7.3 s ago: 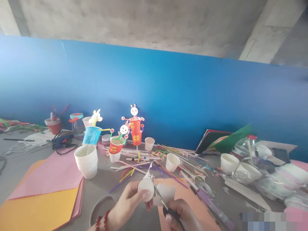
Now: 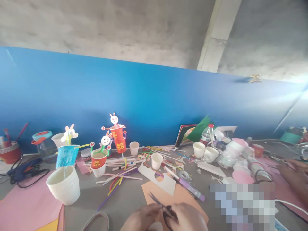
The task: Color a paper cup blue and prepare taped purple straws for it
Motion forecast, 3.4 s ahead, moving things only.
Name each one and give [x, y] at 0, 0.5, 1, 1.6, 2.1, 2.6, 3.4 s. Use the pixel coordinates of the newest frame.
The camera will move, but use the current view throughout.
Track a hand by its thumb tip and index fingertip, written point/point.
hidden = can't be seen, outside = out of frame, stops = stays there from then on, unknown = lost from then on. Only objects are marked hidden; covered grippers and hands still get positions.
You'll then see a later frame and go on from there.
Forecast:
white paper circle: [156, 227] hidden hidden [145, 198] [149, 198] [145, 186] [145, 179]
left hand: outside/[164, 211] [163, 220]/[167, 219] outside/[167, 215] [150, 203]/[148, 205] [150, 198]/[149, 208] [145, 205]/[151, 206] [150, 207]/[150, 190]
right hand: [171, 215]/[170, 219] [168, 203]/[169, 213] [162, 183]/[156, 184] outside/[154, 210] [153, 192]/[157, 202] [151, 183]/[150, 189] [154, 190]/[154, 198]

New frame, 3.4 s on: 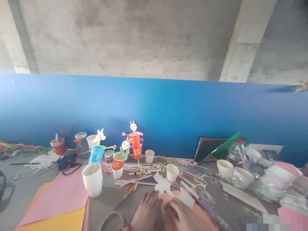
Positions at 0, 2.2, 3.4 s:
white paper cup: hidden [156, 178] [147, 213]
right hand: [168, 204]/[169, 214] [162, 196]/[153, 187] [168, 207]/[161, 206]

